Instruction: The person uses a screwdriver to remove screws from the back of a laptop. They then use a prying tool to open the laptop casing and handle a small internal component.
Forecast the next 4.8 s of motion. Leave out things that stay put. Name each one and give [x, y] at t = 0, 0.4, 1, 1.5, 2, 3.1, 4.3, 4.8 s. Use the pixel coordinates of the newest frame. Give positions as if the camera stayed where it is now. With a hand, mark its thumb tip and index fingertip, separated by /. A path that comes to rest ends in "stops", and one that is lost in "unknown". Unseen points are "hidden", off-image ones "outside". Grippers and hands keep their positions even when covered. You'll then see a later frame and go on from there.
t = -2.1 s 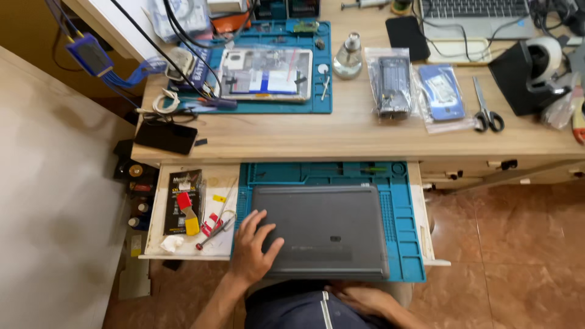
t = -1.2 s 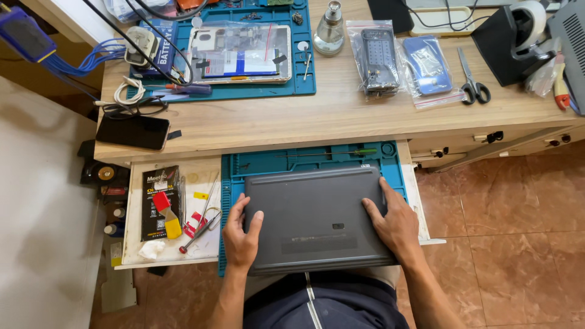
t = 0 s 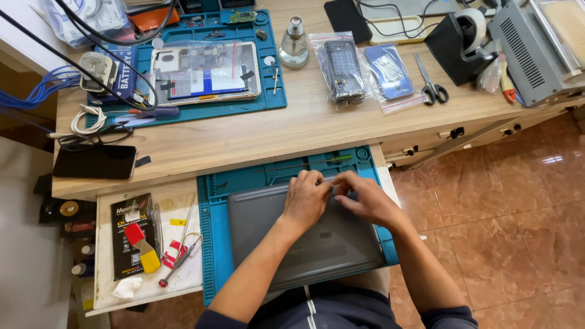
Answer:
green-handled screwdriver: [320, 162] [328, 156] [362, 140] [321, 153] [319, 148] [340, 143] [353, 130] [404, 123]
left hand: [328, 195]/[330, 184] [294, 187]/[294, 185] [283, 190]/[285, 191] [279, 189]/[280, 189] [278, 189]/[280, 189] [283, 190]/[284, 189] [327, 181]/[328, 165] [326, 192]/[327, 183]
right hand: [339, 193]/[337, 179] [345, 162]/[341, 157] [412, 146]/[421, 130] [370, 145]/[377, 125] [360, 140]/[367, 123] [339, 153]/[332, 135] [353, 132]/[378, 89] [429, 120]/[477, 98]

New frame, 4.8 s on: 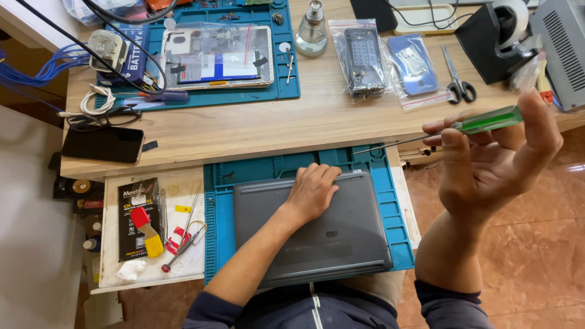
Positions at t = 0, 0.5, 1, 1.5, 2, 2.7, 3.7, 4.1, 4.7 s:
green-handled screwdriver: [439, 133] [426, 145] [351, 159] [351, 157] [340, 170] [341, 166] [344, 166] [342, 165] [348, 169]
thin black strip: hidden [328, 193] [296, 173] stops
left hand: [336, 190]/[337, 181] [319, 190]/[321, 192] [306, 182]/[308, 179] stops
right hand: [459, 124]/[523, 103] [450, 131]/[496, 115] [357, 149]/[377, 120] [356, 149]/[376, 121] [345, 156]/[347, 138] [354, 154]/[352, 138] [359, 148]/[357, 136] [356, 150]/[351, 137] [359, 153]/[353, 139]

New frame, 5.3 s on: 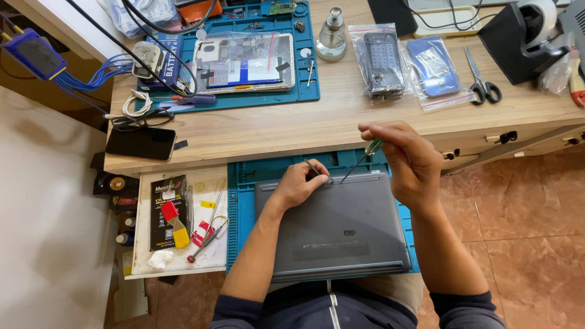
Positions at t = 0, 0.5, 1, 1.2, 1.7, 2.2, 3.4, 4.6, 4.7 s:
green-handled screwdriver: [363, 158] [368, 156] [368, 156] [380, 156] [386, 153] [381, 152] [367, 157] [437, 162] [429, 163]
left hand: [325, 177]/[327, 176] [327, 178]/[327, 176] [327, 178]/[328, 176] [327, 178]/[328, 177] [327, 169]/[332, 168] [325, 167]/[333, 166] [340, 184]/[346, 169] [250, 189]/[244, 175] [270, 182]/[268, 167]
right hand: [379, 143]/[370, 132] [385, 144]/[377, 128] [368, 151]/[388, 118] [385, 148]/[414, 115] [394, 143]/[424, 112] [389, 142]/[417, 111] [368, 152]/[379, 121] [469, 149]/[484, 147] [457, 152]/[505, 137]

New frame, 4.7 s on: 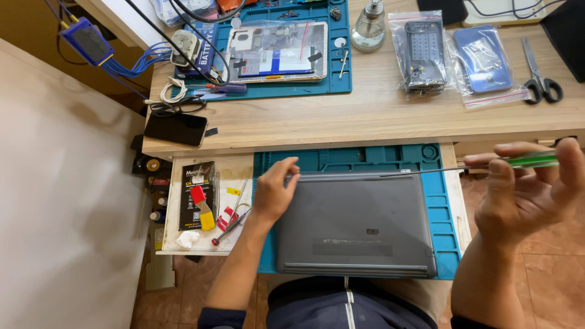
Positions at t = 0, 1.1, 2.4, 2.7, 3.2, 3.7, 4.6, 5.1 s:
green-handled screwdriver: [471, 167] [486, 161] [438, 111] [438, 106] [437, 106] [447, 104] [438, 102] [439, 99]
left hand: [296, 174]/[295, 160] [342, 192]/[339, 175] [375, 193]/[360, 170] [375, 193]/[360, 170] [378, 193]/[368, 164] [417, 192]/[416, 160] [414, 190]/[411, 161] [411, 184]/[410, 161]
right hand: [506, 157]/[568, 144] [498, 152]/[552, 139] [432, 85]/[460, 45] [438, 80]/[450, 38] [429, 77]/[453, 44] [440, 78]/[467, 42] [436, 72]/[443, 44] [449, 66]/[446, 41]

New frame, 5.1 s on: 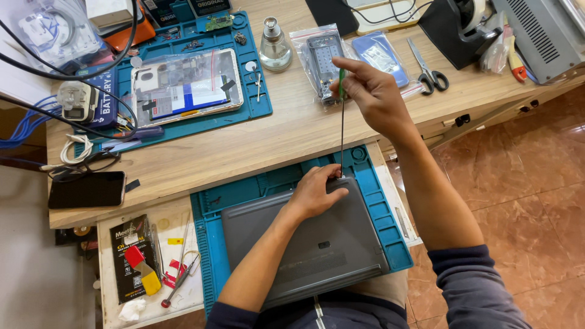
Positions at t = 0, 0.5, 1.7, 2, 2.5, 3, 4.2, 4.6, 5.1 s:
green-handled screwdriver: [343, 114] [341, 116] [347, 120] [394, 94] [411, 114] [327, 143] [192, 158] [184, 162] [184, 164]
left hand: [346, 191]/[341, 168] [343, 156]/[347, 147] [341, 177]/[343, 174] [341, 173]/[340, 179] [285, 181]/[282, 182] [241, 195]/[252, 188] [210, 212]/[227, 201] [209, 212]/[226, 198] [220, 229]/[210, 208]
right hand: [342, 83]/[335, 61] [341, 82]/[331, 65] [344, 97]/[345, 65] [401, 70]/[409, 41] [432, 83]/[448, 53] [341, 112]/[351, 84] [188, 137]/[177, 112] [174, 140]/[160, 120] [175, 139]/[160, 118]

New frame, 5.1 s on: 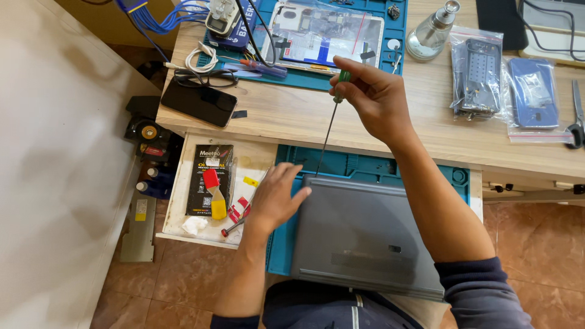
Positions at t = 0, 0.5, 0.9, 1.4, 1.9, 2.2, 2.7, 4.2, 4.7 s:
green-handled screwdriver: [333, 115] [334, 117] [332, 117] [331, 116] [329, 117] [328, 117] [335, 121] [557, 172] [584, 178]
left hand: [310, 190]/[304, 166] [325, 217]/[303, 179] [322, 182]/[306, 153] [323, 145]/[328, 140] [335, 145]/[320, 152] [329, 146]/[326, 146] [327, 154]/[323, 154] [315, 174]/[310, 181] [377, 180]/[376, 182]
right hand: [339, 87]/[337, 60] [334, 82]/[331, 63] [341, 77]/[334, 56] [331, 82]/[331, 60] [327, 86]/[332, 58] [332, 86]/[334, 55] [332, 99]/[345, 57] outside outside

